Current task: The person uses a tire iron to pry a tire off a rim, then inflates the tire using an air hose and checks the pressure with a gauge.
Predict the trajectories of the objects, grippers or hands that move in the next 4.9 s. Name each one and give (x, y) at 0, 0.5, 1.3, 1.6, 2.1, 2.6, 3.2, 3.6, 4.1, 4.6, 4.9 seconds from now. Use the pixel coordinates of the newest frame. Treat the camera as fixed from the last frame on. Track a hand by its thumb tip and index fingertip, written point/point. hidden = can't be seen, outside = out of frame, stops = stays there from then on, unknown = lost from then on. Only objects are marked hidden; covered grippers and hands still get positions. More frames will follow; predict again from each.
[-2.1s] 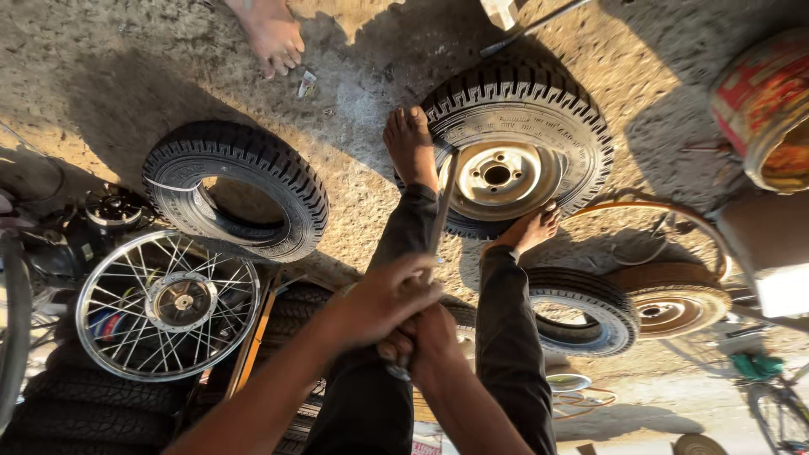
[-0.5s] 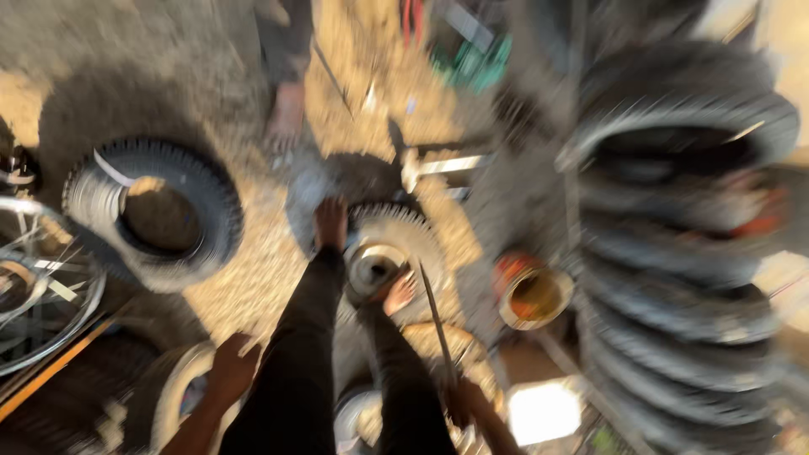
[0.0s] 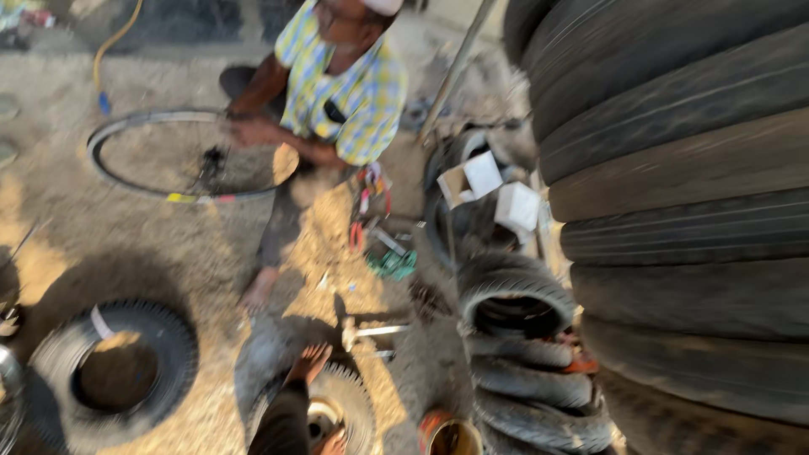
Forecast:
left hand: (337, 352)/(330, 348) (235, 373)/(228, 369) (200, 454)/(205, 438) (179, 369)/(170, 359) (251, 448)/(253, 432) (192, 356)/(177, 359) (222, 442)/(221, 431) (139, 393)/(132, 390) outside outside outside

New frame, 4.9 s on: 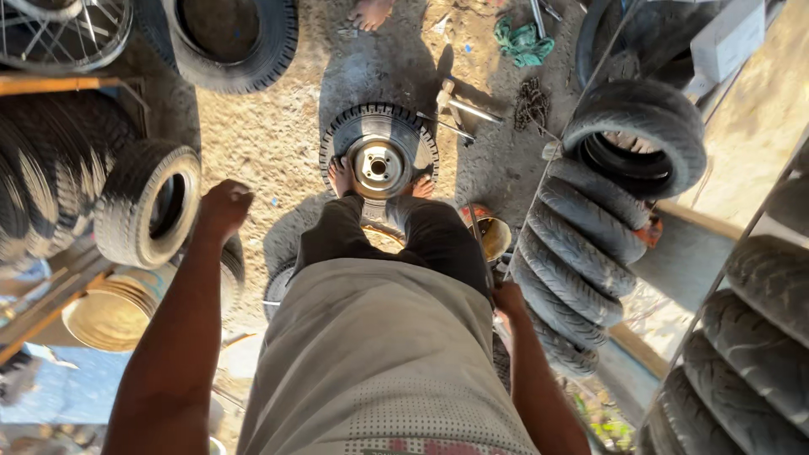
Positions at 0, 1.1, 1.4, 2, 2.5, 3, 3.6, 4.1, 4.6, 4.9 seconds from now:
long steel tire iron: (482, 250) (532, 211) (536, 194) (546, 158) (503, 161) (517, 117) (506, 144) (499, 162) (470, 174) (433, 196)
left hand: (258, 192)/(253, 188) (298, 231)/(297, 227) (268, 229)/(269, 229) (339, 224)/(337, 221) (257, 253)/(258, 250) (343, 242)/(338, 241) (282, 264)/(285, 262) (336, 248)/(331, 245) (383, 270)/(371, 277) (432, 274)/(397, 277)
right hand: (481, 284)/(484, 286) (535, 240)/(540, 250) (528, 244)/(530, 253) (547, 190)/(558, 200) (526, 190)/(536, 194) (528, 143)/(546, 150) (523, 192)/(535, 199) (517, 189)/(532, 192) (497, 205)/(500, 211) (452, 230)/(460, 239)

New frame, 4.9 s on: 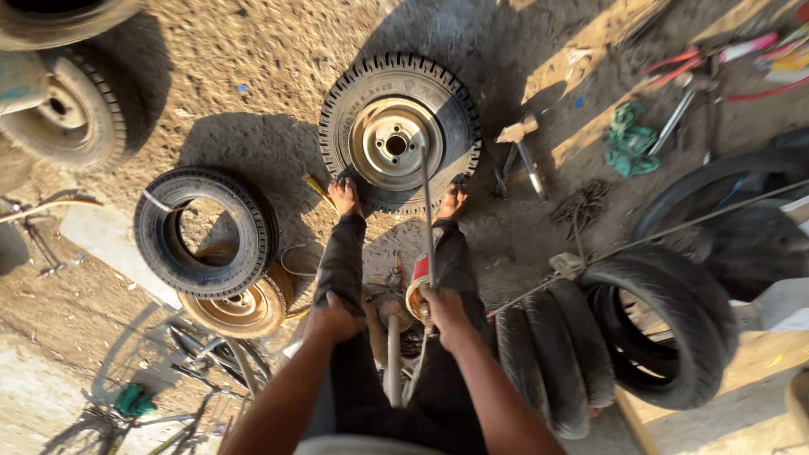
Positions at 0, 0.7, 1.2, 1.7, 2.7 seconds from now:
long steel tire iron: (430, 234) (357, 179) (407, 199) (433, 242) (485, 221)
left hand: (365, 316)/(324, 288) (344, 313)/(303, 297) (352, 315)/(306, 290) (353, 315)/(309, 292) (354, 312)/(314, 299)
right hand: (422, 287)/(422, 303) (358, 182)/(339, 186) (416, 224)/(409, 235) (454, 316)/(458, 293) (483, 238)/(488, 251)

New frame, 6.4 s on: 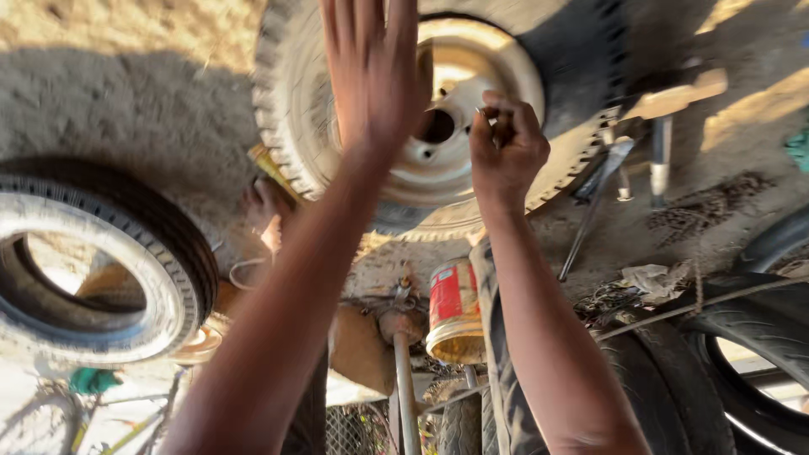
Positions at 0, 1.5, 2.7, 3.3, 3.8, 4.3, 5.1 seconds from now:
small orange-handled valve tool: hidden (434, 94) (431, 87) (429, 71) (418, 73) (418, 72) (425, 84)
right hand: (481, 112)/(485, 103) (418, 84)/(430, 82) (416, 76)/(424, 72) (428, 69)/(435, 84) (418, 66)/(430, 79) (418, 65)/(432, 77) (411, 71)/(429, 79)

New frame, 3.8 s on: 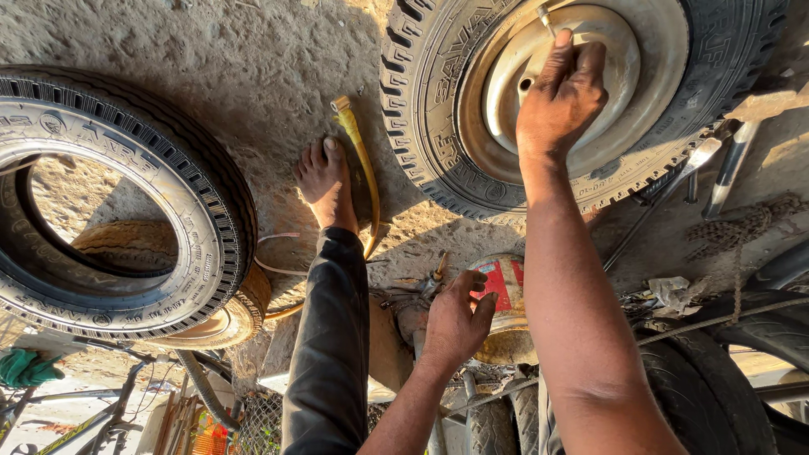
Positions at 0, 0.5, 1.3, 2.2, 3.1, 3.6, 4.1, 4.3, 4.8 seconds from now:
small orange-handled valve tool: (556, 38) (558, 37) (560, 52) (561, 52) (556, 36) hidden hidden hidden (400, 250)
left hand: (491, 295)/(481, 279) (491, 293)/(480, 279) (492, 291)/(482, 277) (492, 290)/(482, 278) (490, 285)/(484, 278) (487, 283)/(485, 275) (483, 280)/(480, 274) (462, 262)/(473, 261) (413, 247)/(422, 246)
right hand: (562, 29)/(566, 47) (567, 27)/(567, 46) (551, 35)/(563, 47) (553, 36)/(569, 42) (557, 27)/(568, 55) (558, 14)/(548, 70) (561, 26)/(548, 81) (505, 129)/(500, 169) (398, 192)/(405, 186)

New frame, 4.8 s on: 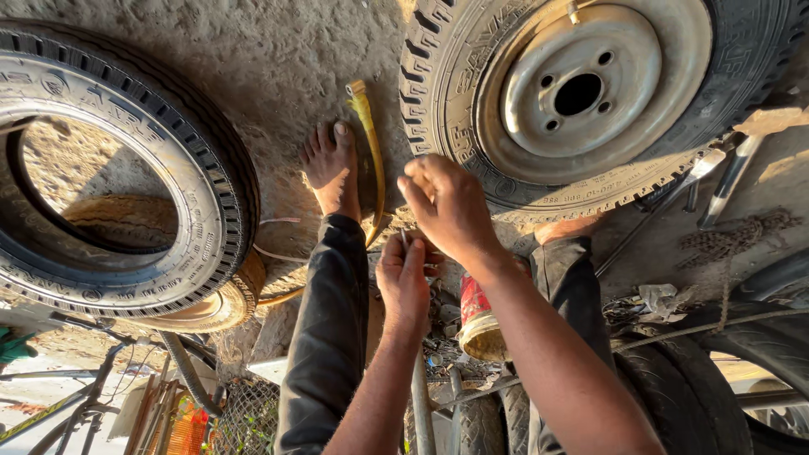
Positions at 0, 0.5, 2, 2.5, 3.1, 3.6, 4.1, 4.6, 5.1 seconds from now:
lug tire on cream steel rim: (580, 88) (580, 88) (580, 88) (558, 86) (538, 88) stops
yellow air hose: (378, 162) (378, 162) (378, 162) (378, 162) (400, 230) (491, 301) (500, 301) (501, 251) (498, 248)
left hand: (419, 239)/(428, 239) (447, 245)/(454, 263) (518, 327)/(516, 300) (519, 321)/(512, 294) (398, 263)/(369, 234) (504, 339)/(483, 335) (523, 326)/(508, 323) (494, 284)/(503, 273) (492, 278)/(497, 265)
right hand: (411, 181)/(417, 176) (561, 45)/(559, 59) (308, 124)/(325, 88) (355, 107)/(351, 70) (392, 181)/(393, 191) (502, 244)/(497, 262) (506, 235)/(492, 245) (505, 162)/(523, 177) (499, 162)/(509, 178)

